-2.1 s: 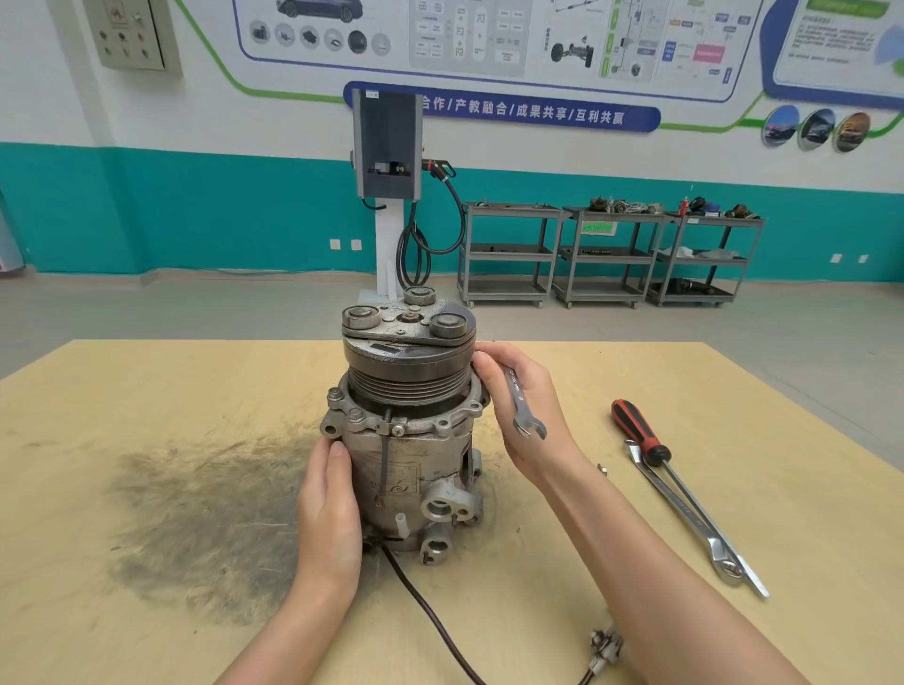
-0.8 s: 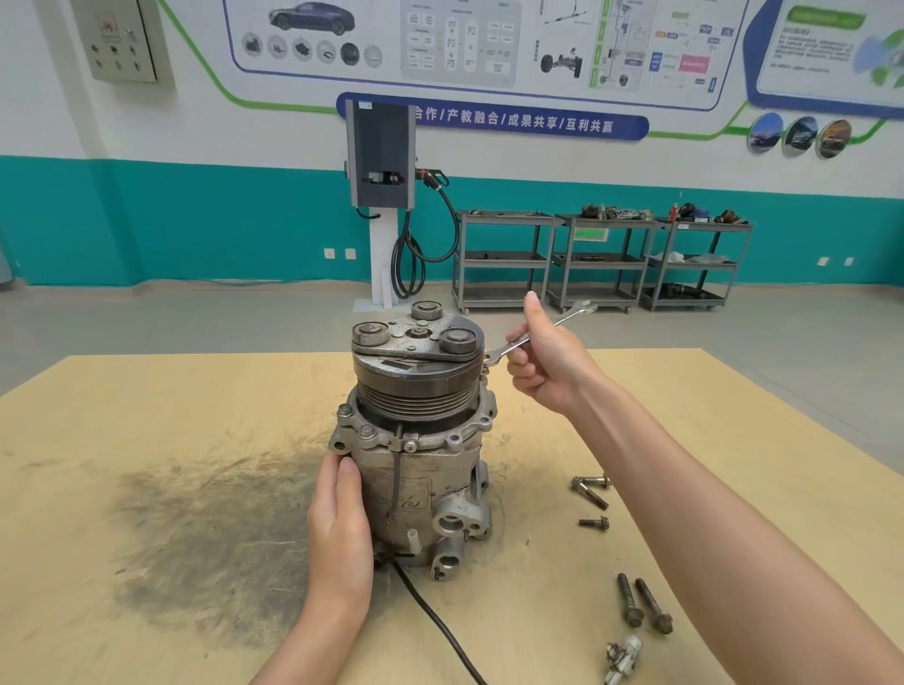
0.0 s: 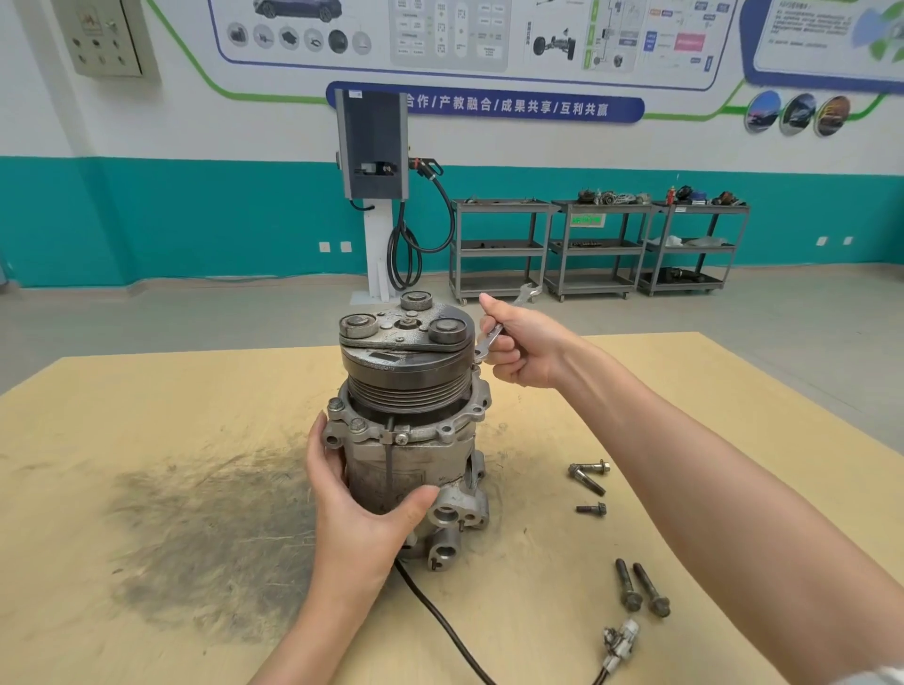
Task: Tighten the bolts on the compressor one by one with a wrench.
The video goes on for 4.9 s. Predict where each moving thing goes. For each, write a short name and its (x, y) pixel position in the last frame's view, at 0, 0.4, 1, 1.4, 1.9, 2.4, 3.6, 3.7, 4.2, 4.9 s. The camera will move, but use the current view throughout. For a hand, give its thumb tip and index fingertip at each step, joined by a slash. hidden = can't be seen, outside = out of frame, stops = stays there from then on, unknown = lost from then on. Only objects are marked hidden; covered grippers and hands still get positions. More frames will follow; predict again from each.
silver open-end wrench: (504, 322) (519, 336) (585, 328) (537, 327) (504, 321) (553, 341) (529, 319) (521, 318) (530, 326) (575, 356)
right hand: (480, 300)/(487, 328) (515, 304)/(497, 337) (533, 275)/(518, 325) (537, 286)/(512, 332) (494, 285)/(491, 329) (546, 310)/(506, 347) (527, 281)/(506, 326) (518, 280)/(503, 325) (527, 295)/(501, 334) (526, 332)/(517, 352)

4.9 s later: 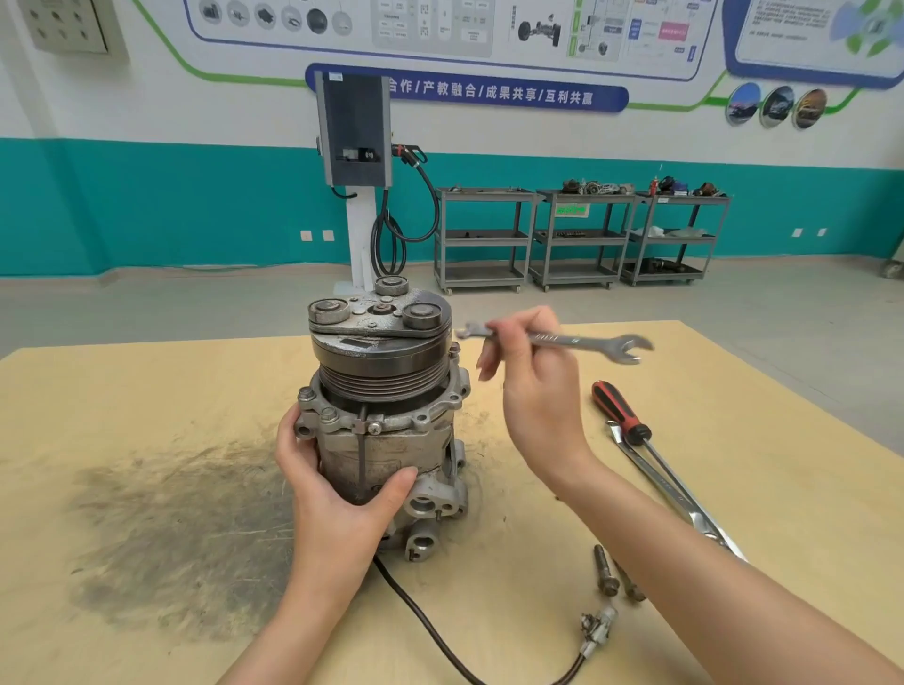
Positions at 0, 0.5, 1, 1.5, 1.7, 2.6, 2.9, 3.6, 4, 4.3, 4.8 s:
silver open-end wrench: (554, 340) (518, 306) (557, 323) (588, 456) (586, 448) (468, 354) (449, 367) (425, 386) (598, 364) (646, 523) (586, 524)
short dark bolt: (569, 496) (569, 496) (569, 496) (567, 499) (567, 490) (419, 398) (417, 401) stops
medium flange bolt: (546, 484) (546, 484) (546, 484) (546, 484) (546, 484) (546, 484) (546, 484) (546, 484) (546, 484) (546, 484) (602, 502)
right hand: (504, 316)/(494, 337) (513, 282)/(490, 315) (539, 300)/(521, 343) (574, 497)/(568, 494) (570, 494)/(574, 492) (425, 405)/(422, 385) (426, 403)/(417, 390) (394, 413)/(435, 404) (535, 365)/(550, 406) (602, 546)/(674, 566) (565, 516)/(603, 535)

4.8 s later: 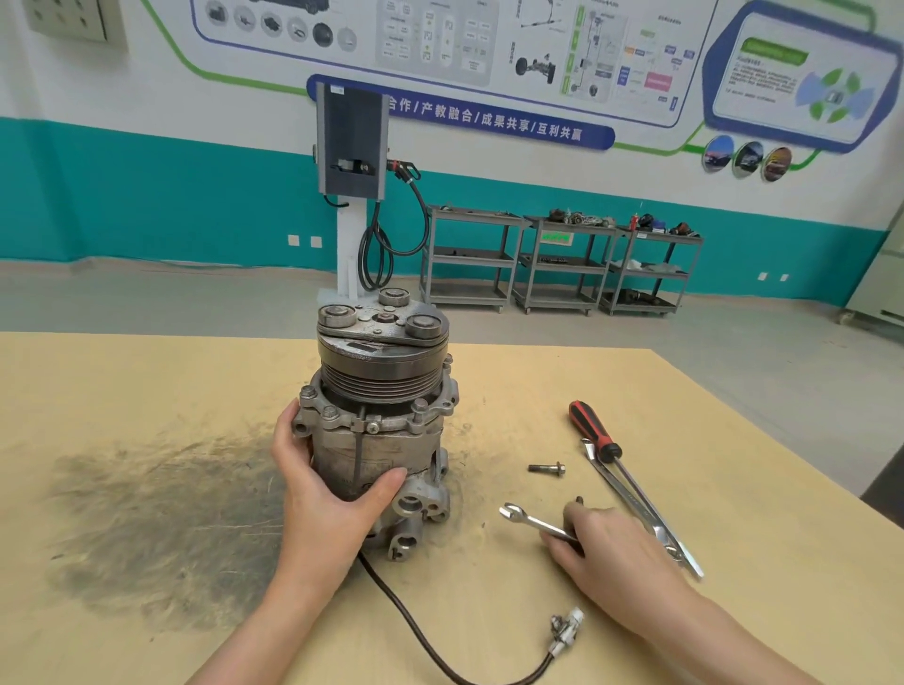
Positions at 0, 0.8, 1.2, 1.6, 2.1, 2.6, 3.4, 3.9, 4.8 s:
silver open-end wrench: (559, 532) (527, 423) (476, 442) (478, 423) (486, 405) (557, 339) (506, 359) (461, 481) (523, 389)
grey metal compressor with pulley and cable: (380, 421) (380, 421) (381, 422) (386, 419) (399, 416) stops
short dark bolt: (420, 408) (420, 408) (420, 408) (420, 408) (420, 408) (420, 408) (455, 387) (451, 387) (442, 387)
medium flange bolt: (578, 504) (564, 486) (559, 478) stops
left hand: (404, 477)/(311, 398) (404, 473)/(309, 404) (404, 475)/(310, 403) (428, 471)/(318, 407) (441, 480)/(322, 417) (435, 485)/(317, 408) stops
right hand: (541, 524)/(575, 543) (485, 399)/(482, 459) (455, 389)/(450, 441) (459, 374)/(462, 425) (458, 363)/(476, 407) (560, 307)/(533, 338) (507, 325)/(490, 356) (428, 392)/(464, 432) (456, 385)/(454, 386)

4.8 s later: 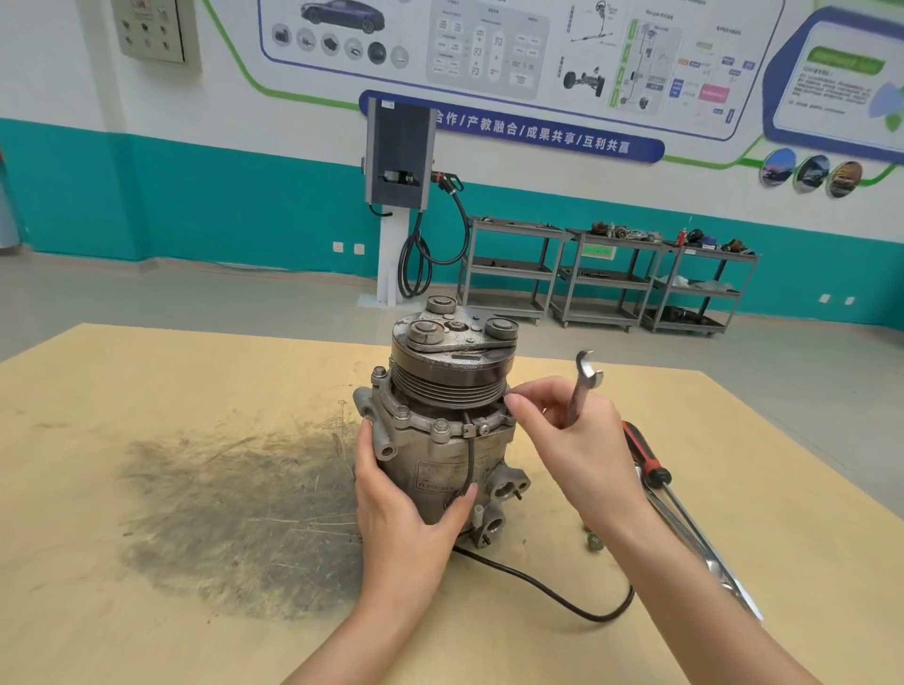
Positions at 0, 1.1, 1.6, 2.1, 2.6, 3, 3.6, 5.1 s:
silver open-end wrench: (576, 405) (575, 388) (558, 396) (565, 389) (560, 389) (559, 391) (564, 394) (607, 363)
right hand: (507, 397)/(505, 398) (511, 394)/(514, 400) (502, 398)/(509, 405) (501, 397)/(507, 400) (505, 396)/(506, 399) (502, 397)/(510, 400) (506, 401)/(509, 404) (600, 322)/(566, 378)

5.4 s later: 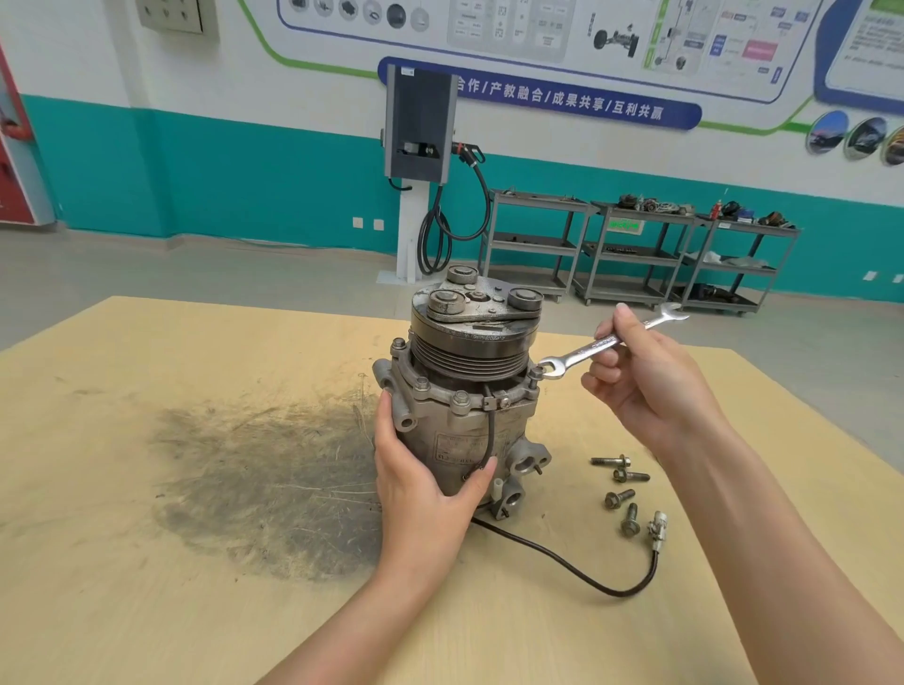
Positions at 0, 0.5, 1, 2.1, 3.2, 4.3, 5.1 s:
silver open-end wrench: (610, 340) (567, 346) (601, 363) (451, 412) (584, 351) (623, 386) (644, 364)
left hand: (495, 462)/(387, 392) (496, 461)/(389, 392) (497, 461)/(390, 394) (495, 461)/(405, 407) (504, 469)/(395, 390) (503, 470)/(395, 391) unknown
right hand: (613, 305)/(594, 331) (561, 314)/(561, 334) (592, 338)/(581, 355) (523, 390)/(493, 402) (584, 330)/(574, 347) (592, 365)/(587, 381) unknown

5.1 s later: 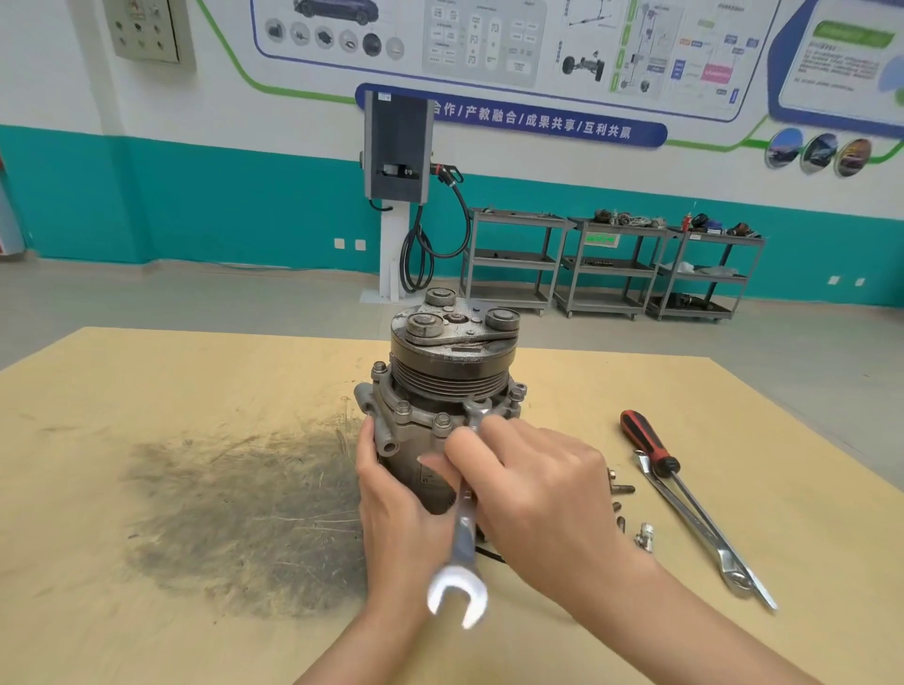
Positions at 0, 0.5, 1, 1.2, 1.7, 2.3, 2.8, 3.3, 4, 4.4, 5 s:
silver open-end wrench: (620, 378) (632, 364) (563, 363) (589, 380) (511, 476) (636, 361) (563, 362) (592, 378) (539, 471) (647, 373) (572, 364)

